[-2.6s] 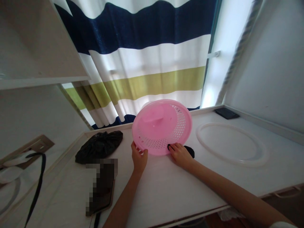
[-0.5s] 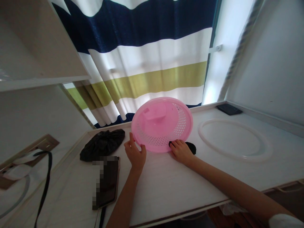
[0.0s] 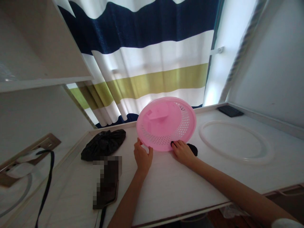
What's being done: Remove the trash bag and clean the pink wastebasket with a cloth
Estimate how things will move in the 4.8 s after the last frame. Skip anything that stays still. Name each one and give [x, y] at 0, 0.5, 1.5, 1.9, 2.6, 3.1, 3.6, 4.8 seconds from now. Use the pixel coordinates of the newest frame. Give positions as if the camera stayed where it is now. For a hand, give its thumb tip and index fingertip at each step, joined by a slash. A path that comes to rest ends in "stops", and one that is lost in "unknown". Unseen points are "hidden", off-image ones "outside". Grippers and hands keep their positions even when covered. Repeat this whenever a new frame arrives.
left hand: [149, 147]/[139, 139] [153, 149]/[144, 143] [150, 145]/[144, 134] [148, 144]/[142, 136] [149, 146]/[142, 136] [156, 148]/[149, 137] [169, 157]/[160, 143] [178, 164]/[167, 150]

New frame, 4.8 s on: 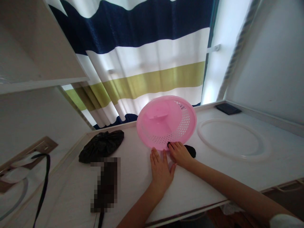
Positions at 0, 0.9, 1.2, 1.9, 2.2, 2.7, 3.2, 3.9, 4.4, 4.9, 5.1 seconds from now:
pink plastic wastebasket: [166, 122] [161, 123] [164, 123] [164, 123] [163, 123] [165, 123] [164, 123] [152, 126] [153, 125] [154, 126] [153, 128]
black cloth: [188, 150] [186, 149] [186, 149] [186, 149] [187, 149] [184, 150] [178, 151] [172, 154] [163, 154] [164, 153] [168, 153]
left hand: [175, 164]/[164, 150] [173, 162]/[165, 151] [146, 145]/[134, 135] [145, 146]/[139, 136] [140, 146]/[138, 139] [140, 149]/[142, 142] [137, 148]/[136, 142] [138, 146]/[127, 140] [141, 147]/[139, 148] [137, 146]/[138, 149] [127, 145]/[126, 144]
right hand: [172, 152]/[169, 145] [171, 153]/[167, 146] [171, 153]/[167, 146] [171, 153]/[167, 146] [172, 153]/[168, 145] [169, 155]/[165, 146] [161, 155]/[158, 147] [157, 157]/[154, 151] [149, 153]/[147, 145] [150, 155]/[145, 149] [151, 160]/[149, 153]

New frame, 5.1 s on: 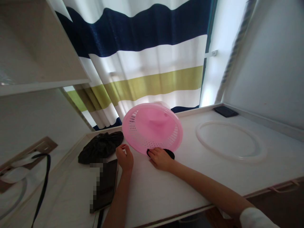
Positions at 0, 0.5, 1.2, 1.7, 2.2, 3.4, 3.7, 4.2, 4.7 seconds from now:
pink plastic wastebasket: [152, 129] [168, 127] [163, 128] [161, 128] [163, 127] stops
black cloth: [167, 153] [178, 154] [179, 155] [178, 154] [177, 151] [174, 151] stops
left hand: [127, 146]/[126, 144] [119, 149]/[122, 148] [150, 156]/[138, 140] [154, 154]/[151, 144] [153, 150]/[149, 142] [155, 154]/[153, 146] stops
right hand: [151, 160]/[149, 153] [162, 162]/[166, 165] [161, 161]/[165, 165] [161, 157]/[161, 155] [172, 146]/[167, 139] [163, 143]/[161, 143] stops

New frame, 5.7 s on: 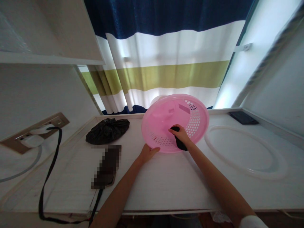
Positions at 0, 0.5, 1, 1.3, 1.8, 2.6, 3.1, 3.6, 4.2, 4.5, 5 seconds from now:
pink plastic wastebasket: hidden hidden [174, 123] [174, 122] [173, 122] [169, 122] [168, 122] [167, 122] [169, 122] [169, 122] [171, 123]
black cloth: [179, 139] [176, 141] [177, 141] [170, 138] [168, 142] [167, 133] [167, 133] [166, 131] [164, 125] [163, 126] [165, 134]
right hand: [172, 130]/[172, 128] [169, 132]/[168, 130] [174, 125]/[173, 129] [172, 128]/[172, 126] [169, 150]/[173, 144] [171, 137]/[167, 131] [170, 137]/[167, 132] [168, 133]/[167, 132] [166, 125]/[166, 126] [166, 125]/[165, 126] [166, 134]/[167, 133]

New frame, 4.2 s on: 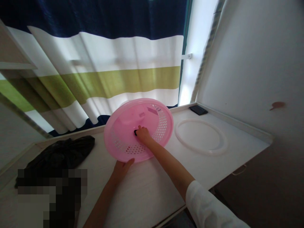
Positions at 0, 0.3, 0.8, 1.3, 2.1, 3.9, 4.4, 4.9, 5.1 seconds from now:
black cloth: [136, 132] [135, 133] [138, 142] [140, 147] [136, 133] [137, 138] stops
right hand: [138, 132]/[138, 133] [137, 133]/[138, 133] [139, 142]/[140, 141] [141, 147]/[141, 145] [138, 135]/[136, 134] [142, 140]/[134, 136] [140, 141]/[136, 141] unknown

